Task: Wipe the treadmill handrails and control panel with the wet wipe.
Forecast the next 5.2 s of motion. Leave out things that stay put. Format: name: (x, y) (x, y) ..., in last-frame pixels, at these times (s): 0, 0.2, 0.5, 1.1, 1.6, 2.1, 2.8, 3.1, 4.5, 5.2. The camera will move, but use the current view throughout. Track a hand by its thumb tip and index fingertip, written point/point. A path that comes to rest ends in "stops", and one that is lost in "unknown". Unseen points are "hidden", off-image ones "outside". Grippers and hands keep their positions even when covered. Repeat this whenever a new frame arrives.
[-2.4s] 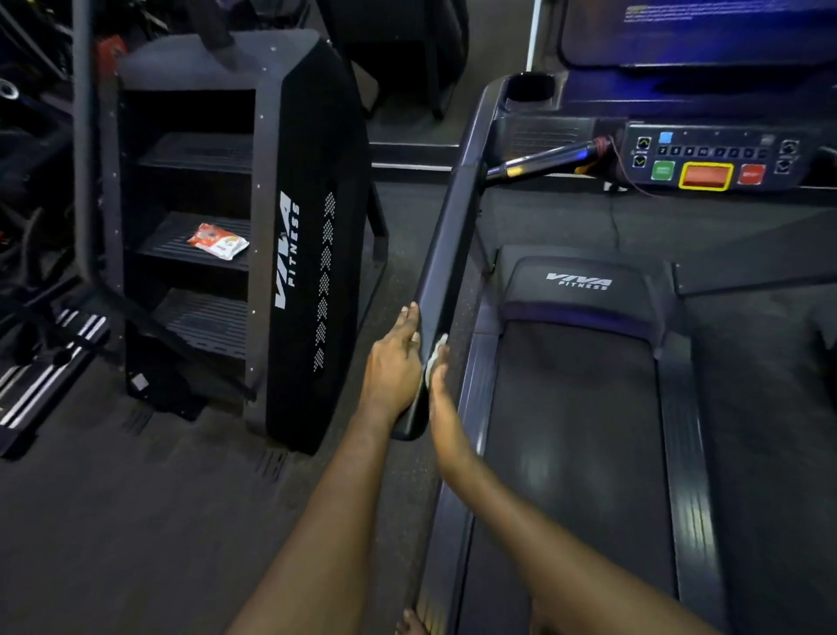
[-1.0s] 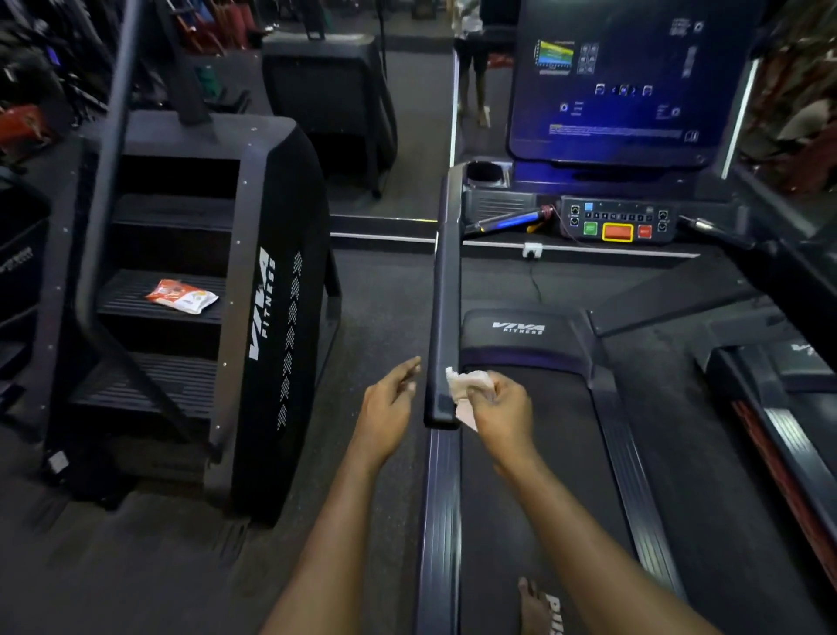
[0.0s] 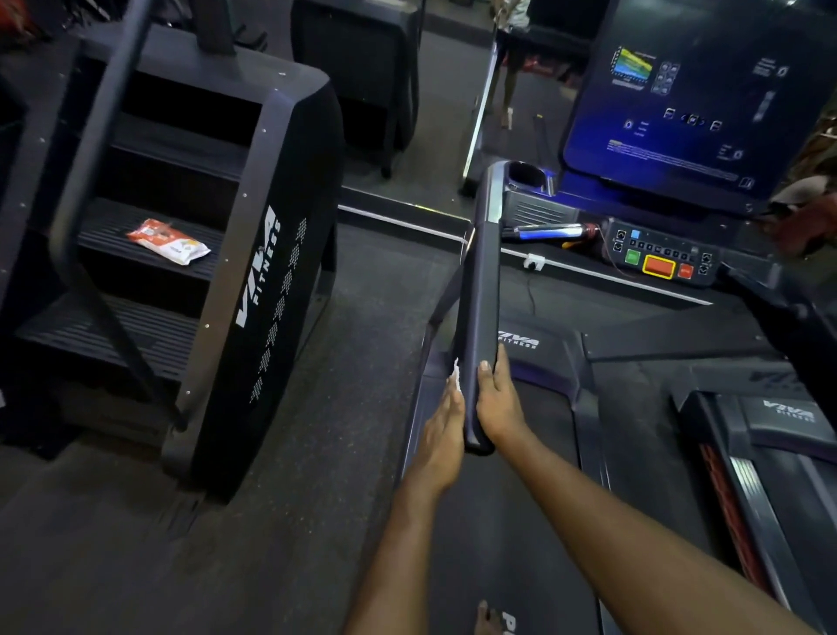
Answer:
white wet wipe: (455, 376) (449, 411) (447, 405) (459, 361) (465, 348) (460, 325) (459, 340) (470, 310) (461, 298) (467, 240)
left hand: (459, 388)/(459, 374) (450, 433)/(457, 411) (447, 425)/(455, 407) (461, 371)/(473, 371) (460, 360)/(478, 358) (468, 328)/(469, 330) (460, 351)/(467, 341) (470, 322)/(475, 309) (461, 309)/(468, 304) (470, 239)/(477, 244)
right hand: (483, 363)/(500, 344) (484, 364)/(501, 345) (483, 363)/(502, 344) (483, 365)/(501, 344) (482, 368)/(500, 346) (487, 317)/(483, 330) (488, 317)/(484, 327) (493, 315)/(483, 326) (495, 253)/(489, 276) (495, 256)/(488, 278)

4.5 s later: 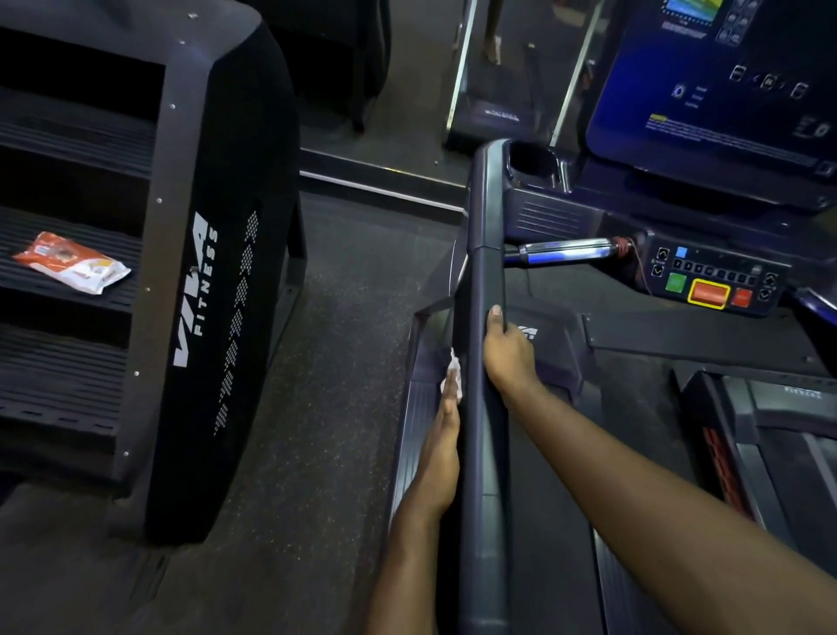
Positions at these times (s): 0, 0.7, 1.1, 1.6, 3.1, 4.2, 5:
white wet wipe: (454, 374) (458, 276) (465, 278) (464, 340) (477, 328) outside outside
left hand: (454, 398)/(464, 376) (462, 281)/(471, 277) (468, 299)/(474, 285) (464, 360)/(471, 334) (488, 347)/(473, 326) (461, 634)/(500, 568) (483, 624)/(505, 549)
right hand: (499, 305)/(490, 326) (499, 307)/(488, 330) (506, 308)/(488, 329) (506, 307)/(486, 331) (506, 312)/(485, 330) outside outside

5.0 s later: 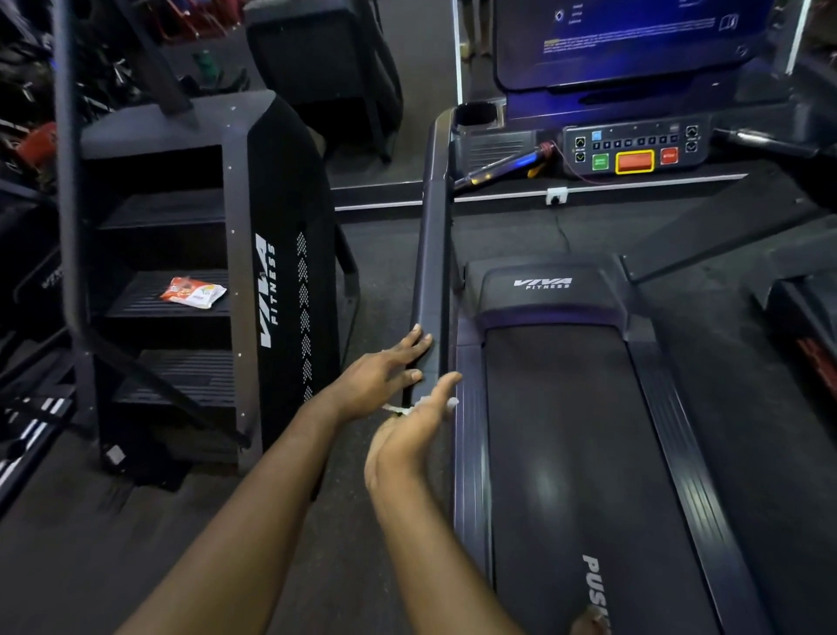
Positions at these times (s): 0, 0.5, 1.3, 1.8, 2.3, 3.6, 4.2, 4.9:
white wet wipe: (421, 407) (449, 395) (453, 382) (456, 335) (459, 318) (453, 254) (455, 244) (463, 187)
left hand: (417, 374)/(430, 334) (418, 374)/(429, 334) (409, 350)/(425, 329) (421, 282)/(423, 301) (421, 286)/(424, 303) (426, 208)/(427, 227) (426, 209)/(429, 228) (420, 187)/(420, 205)
right hand: (449, 378)/(454, 390) (472, 377)/(437, 374) (473, 336)/(431, 369) (473, 304)/(433, 328) (470, 283)/(439, 310) (456, 227)/(428, 247) (453, 212)/(437, 226) (467, 180)/(463, 183)

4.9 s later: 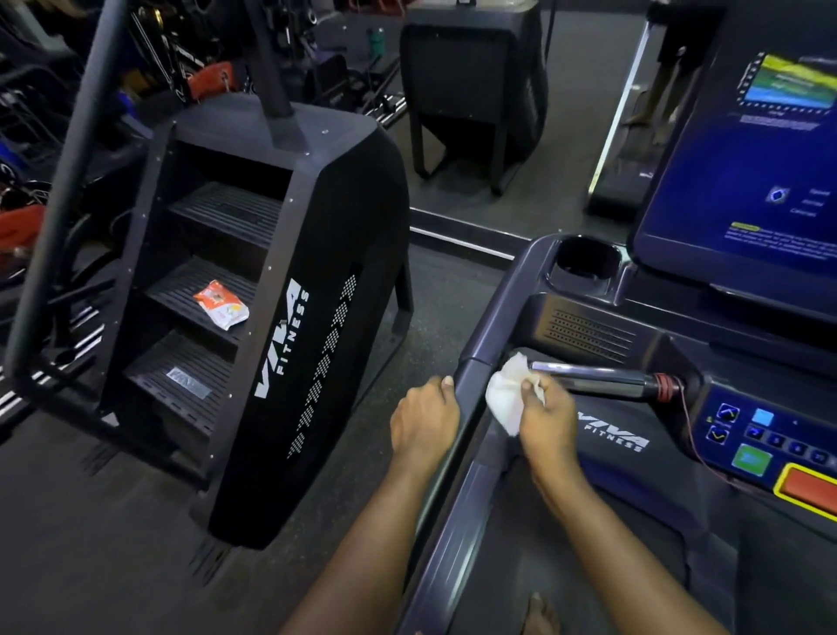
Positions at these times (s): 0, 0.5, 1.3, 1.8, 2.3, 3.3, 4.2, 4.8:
white wet wipe: (510, 393) (477, 336) (482, 340) (477, 343) (488, 325) (474, 341) (466, 357) (488, 302)
left hand: (446, 375)/(443, 388) (445, 371)/(444, 385) (444, 371)/(443, 389) (443, 372)/(441, 393) (442, 375)/(442, 389) (474, 348)/(470, 324) (462, 368)/(471, 349) (487, 305)/(496, 296)
right hand: (522, 384)/(512, 387) (474, 354)/(466, 330) (475, 370)/(470, 335) (478, 374)/(466, 340) (491, 342)/(477, 314) (505, 312)/(511, 300) (492, 311)/(512, 293) (550, 274)/(563, 268)

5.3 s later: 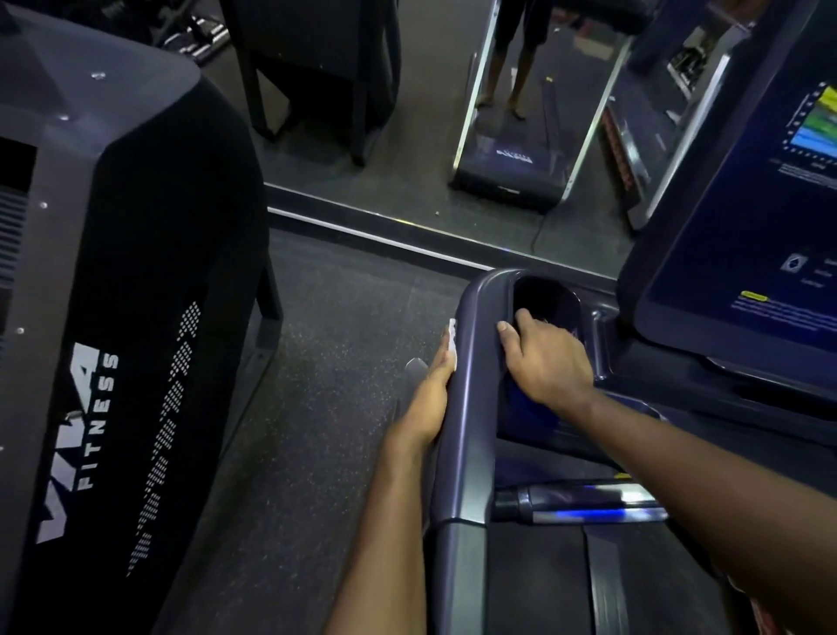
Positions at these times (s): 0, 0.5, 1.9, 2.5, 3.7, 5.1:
white wet wipe: (452, 343) (454, 323) (559, 273) (563, 272) (483, 294) (584, 315)
left hand: (451, 351)/(452, 330) (457, 330)/(464, 309) (553, 277)/(553, 294) (557, 272)/(563, 287) (439, 378)/(436, 359) (459, 365)/(451, 377)
right hand: (505, 321)/(521, 338) (505, 316)/(519, 335) (505, 320)/(522, 339) (504, 321)/(523, 338) (468, 310)/(479, 277) (529, 328)/(584, 311)

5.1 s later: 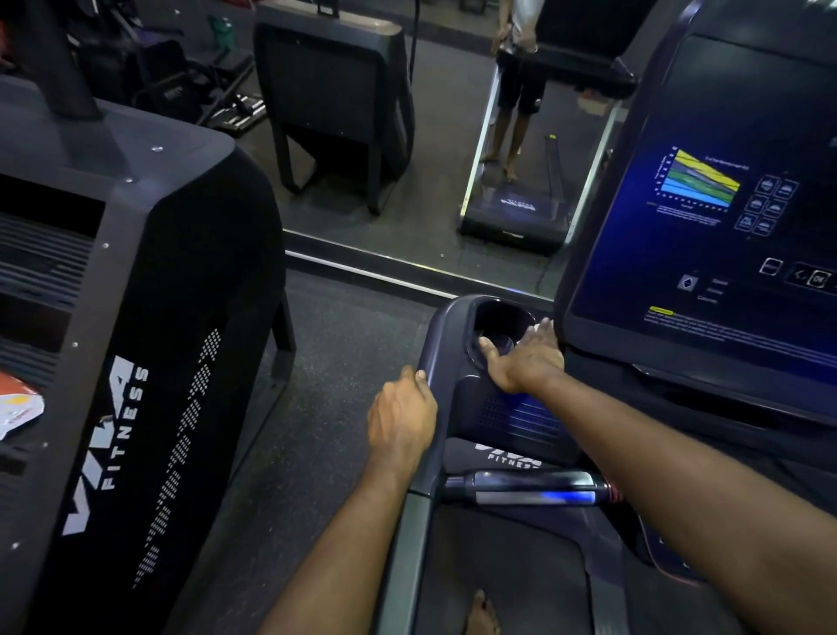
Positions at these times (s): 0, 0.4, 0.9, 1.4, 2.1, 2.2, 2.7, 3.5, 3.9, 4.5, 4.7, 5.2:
white wet wipe: (534, 331) (518, 353) (463, 350) (463, 347) (468, 333) (486, 353) (497, 359) (490, 305) (503, 305) (517, 339) (518, 329) (516, 326)
right hand: (485, 342)/(537, 329) (482, 358)/(534, 346) (451, 365)/(468, 337) (447, 365)/(460, 331) (442, 348)/(472, 317) (462, 375)/(483, 342) (474, 371)/(490, 368) (452, 287)/(461, 308) (472, 264)/(465, 304) (474, 333)/(501, 348) (476, 331)/(513, 324) (476, 331)/(513, 329)

